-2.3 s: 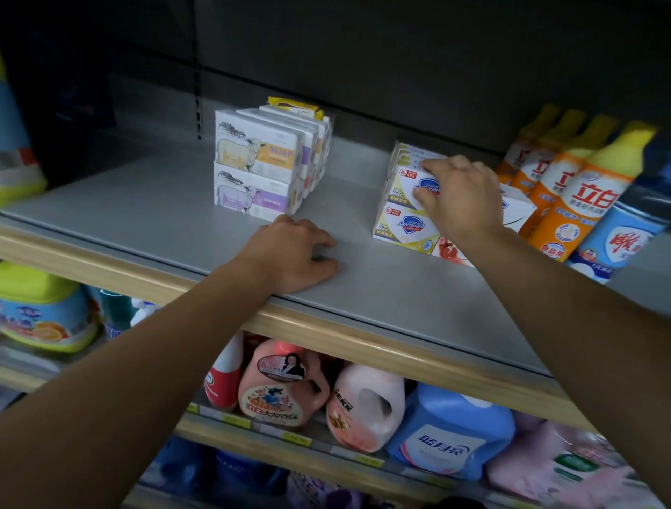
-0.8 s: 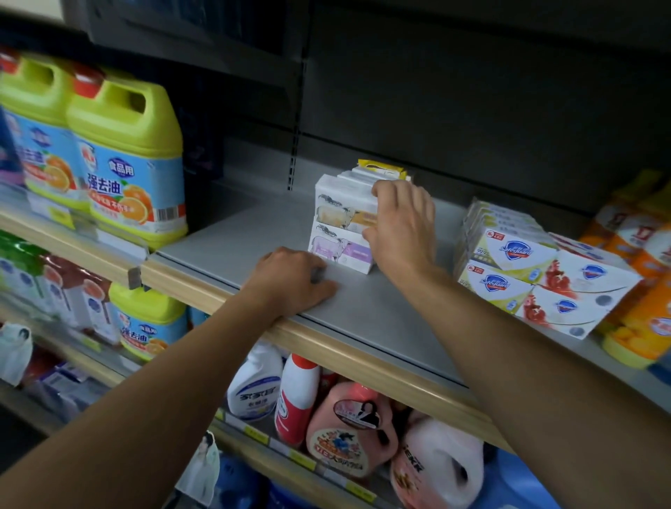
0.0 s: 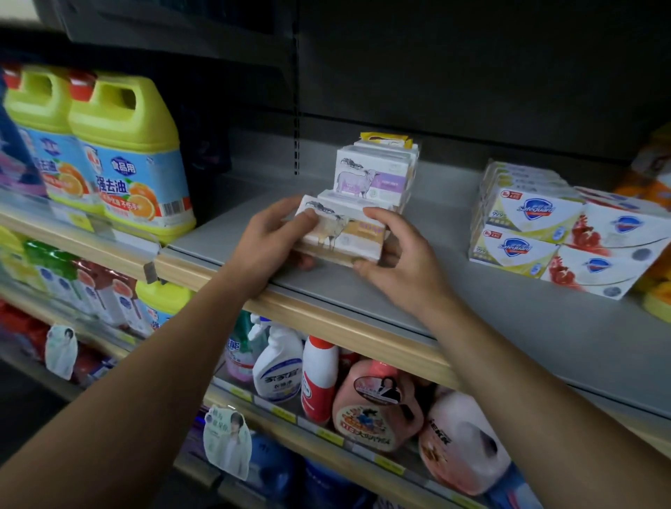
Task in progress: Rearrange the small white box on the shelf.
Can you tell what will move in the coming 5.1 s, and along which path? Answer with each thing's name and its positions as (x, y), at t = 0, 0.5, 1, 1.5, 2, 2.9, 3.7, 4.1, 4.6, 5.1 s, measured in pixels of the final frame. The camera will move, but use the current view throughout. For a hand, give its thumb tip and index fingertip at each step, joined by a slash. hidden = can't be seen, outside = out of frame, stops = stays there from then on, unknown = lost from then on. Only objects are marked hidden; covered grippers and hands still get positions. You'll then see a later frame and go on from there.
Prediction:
white soap box with orange label: (341, 231) (352, 231) (353, 236) (372, 221) (466, 132) (452, 190) (459, 199) (450, 198) stops
white soap box with purple label: (350, 200) (350, 200) (350, 200) (350, 200) (350, 200) (350, 200) (350, 200) (350, 200) (350, 200) (372, 236)
left hand: (317, 213)/(323, 207) (320, 207)/(312, 247) (320, 234)/(325, 203) (357, 235)/(352, 184) (463, 141)/(462, 113) (453, 194)/(455, 174) (459, 190)/(458, 177) (479, 147)/(477, 153) (342, 179)/(338, 165) (353, 226)/(347, 225)
right hand: (353, 265)/(360, 214) (377, 226)/(369, 244) (365, 264)/(374, 226) (394, 247)/(396, 197) (536, 142)/(534, 141) (507, 175)/(514, 163) (507, 175)/(513, 164) (509, 171)/(518, 168) (395, 189)/(394, 177) (390, 261)/(394, 212)

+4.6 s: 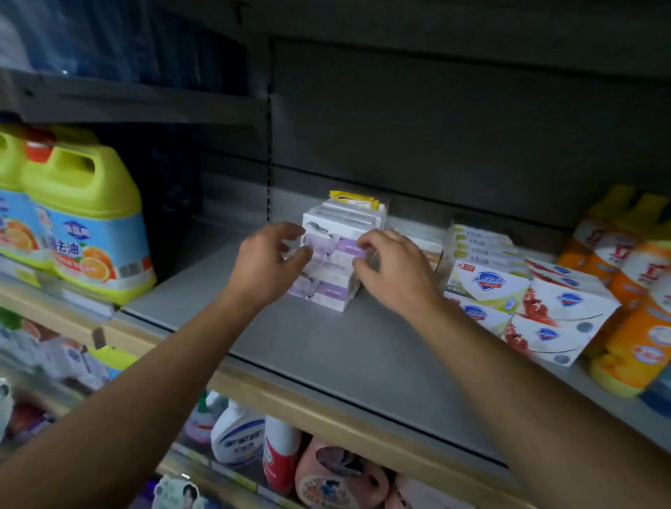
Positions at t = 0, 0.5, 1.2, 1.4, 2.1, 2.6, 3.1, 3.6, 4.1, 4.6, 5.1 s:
white soap box with purple label: (321, 284) (334, 305) (376, 318) (379, 312) (378, 317) (367, 325) (413, 228) (410, 218) (406, 250) (405, 258) (406, 258)
left hand: (306, 247)/(302, 232) (317, 291)/(311, 287) (344, 280)/(321, 317) (345, 279)/(331, 312) (344, 302)/(345, 283) (355, 319)/(351, 295) (338, 230)/(333, 204) (346, 230)/(341, 218) stops
right hand: (358, 258)/(357, 244) (353, 327)/(357, 278) (407, 291)/(388, 324) (401, 294)/(391, 316) (390, 334)/(387, 302) (374, 331)/(375, 303) (422, 242)/(429, 203) (415, 225)/(418, 210) (411, 259)/(415, 237) (410, 261)/(415, 235) (400, 251)/(383, 236)

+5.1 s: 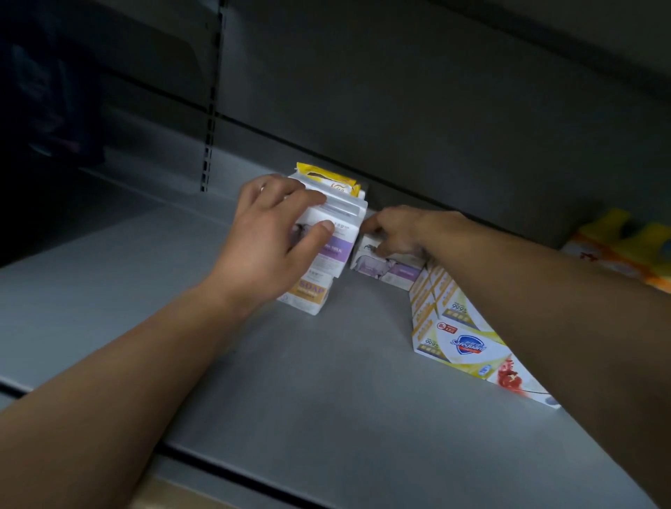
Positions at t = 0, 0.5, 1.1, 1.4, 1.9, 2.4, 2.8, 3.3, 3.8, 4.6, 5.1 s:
white soap box with purple label: (387, 263) (388, 259) (403, 258) stops
white soap box with purple label: (328, 242) (328, 242) (302, 233) (335, 257) (439, 422) (494, 457) (465, 458) (471, 425) (445, 439) (417, 433) (416, 396)
left hand: (328, 223)/(319, 205) (320, 222)/(315, 199) (286, 227)/(276, 181) (307, 237)/(295, 199) (371, 343)/(383, 353) (419, 371)/(355, 400) (407, 365)/(393, 375) (409, 412)/(402, 359) (407, 448)/(402, 366) (393, 392)/(372, 331) (411, 397)/(424, 335)
right hand: (377, 253)/(356, 230) (386, 248)/(369, 214) (322, 254)/(337, 197) (342, 271)/(358, 218) (431, 436)/(461, 345) (537, 394)/(465, 400) (486, 421)/(465, 370) (450, 419)/(471, 380) (437, 444)/(454, 373) (443, 419)/(440, 388) (502, 299)/(512, 258)

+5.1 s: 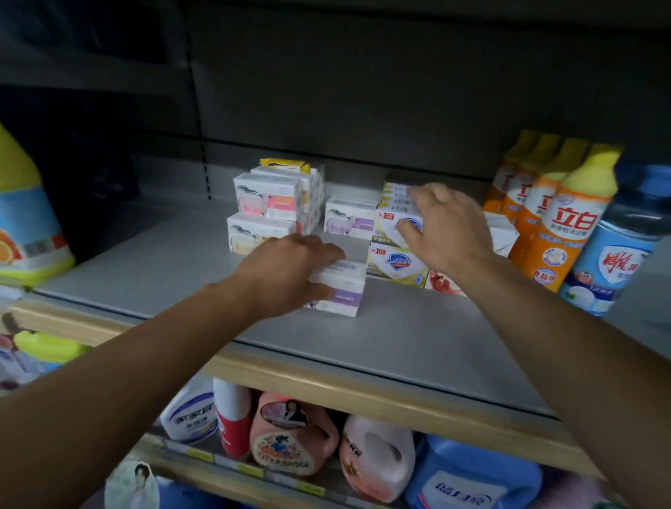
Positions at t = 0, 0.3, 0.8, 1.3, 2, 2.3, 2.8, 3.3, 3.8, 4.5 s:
white soap box with purple label: (331, 287) (338, 213) (355, 228) (358, 227) (344, 223) stops
white soap box with orange label: (260, 234) (260, 234) (260, 234) (260, 234) (260, 234) (253, 239) (241, 251) (247, 263) (265, 255) (278, 262)
left hand: (331, 290)/(340, 251) (338, 214)/(343, 182) (351, 226)/(359, 205) (357, 225)/(361, 204) (230, 275)/(222, 262) (235, 279)/(225, 275) (218, 256)/(208, 239) (226, 255)/(225, 234) (225, 226)/(240, 256) (250, 247)/(252, 236)
right hand: (401, 218)/(411, 189) (406, 224)/(410, 199) (408, 225)/(410, 201) (405, 225)/(409, 200) (293, 243)/(298, 223) (272, 255)/(279, 224) (262, 250)/(264, 228) (278, 248)/(267, 240) (285, 260)/(289, 260) (300, 270)/(308, 236)

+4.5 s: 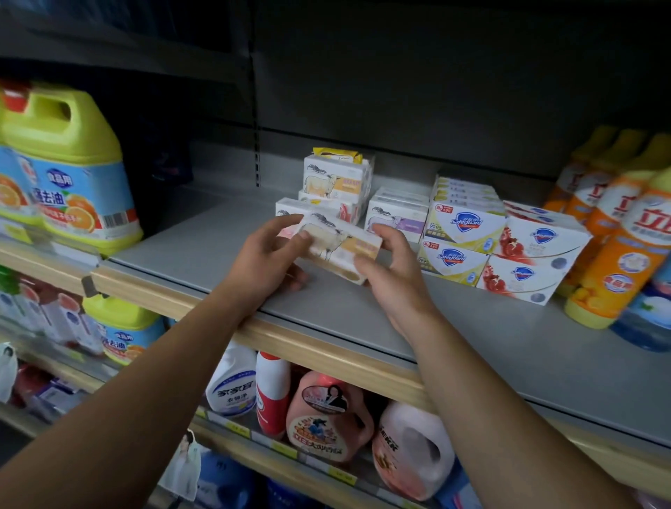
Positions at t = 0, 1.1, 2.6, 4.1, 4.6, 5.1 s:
white soap box with orange label: (335, 248) (332, 244) (378, 226) (398, 221) stops
white soap box with pink label: (301, 210) (301, 210) (301, 210) (369, 257) (384, 276) (388, 280)
left hand: (309, 231)/(312, 220) (313, 245)/(313, 236) (305, 271)/(294, 261) (347, 243)/(351, 261) (345, 235)/(343, 274) (361, 259)/(364, 253)
right hand: (354, 257)/(364, 225) (348, 257)/(364, 232) (360, 240)/(372, 207) (388, 299)/(404, 233) (411, 269)/(398, 290) (407, 274)/(410, 246)

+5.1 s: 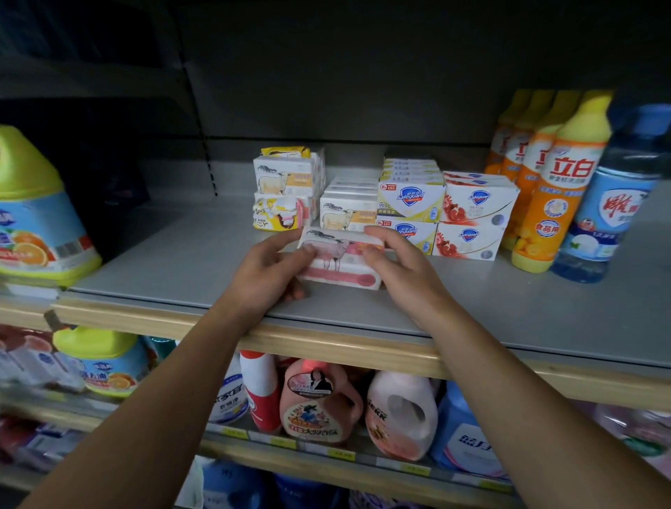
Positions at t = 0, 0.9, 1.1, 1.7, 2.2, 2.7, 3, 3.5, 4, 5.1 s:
white soap box with pink label: (340, 259) (333, 257) (333, 269) (339, 245) (355, 220) (354, 220) (340, 217) stops
yellow and white soap packet: (282, 212) (282, 212) (282, 212) (282, 212) (282, 212) (282, 212) (282, 212) (272, 211) (265, 220) (239, 226)
left hand: (314, 245)/(317, 240) (320, 272)/(315, 239) (323, 264)/(310, 234) (329, 244)/(326, 215) (344, 218)/(345, 193) (348, 214)/(346, 191) (319, 226)/(319, 211) (258, 256)/(251, 259) (250, 246)/(231, 221) (226, 228)/(220, 232)
right hand: (358, 252)/(360, 227) (354, 275)/(357, 239) (351, 265)/(359, 240) (401, 196)/(408, 166) (403, 203)/(407, 171) (393, 201)/(404, 173) (378, 190)/(388, 165) (281, 213)/(288, 188) (274, 223)/(276, 199) (243, 251)/(253, 225)

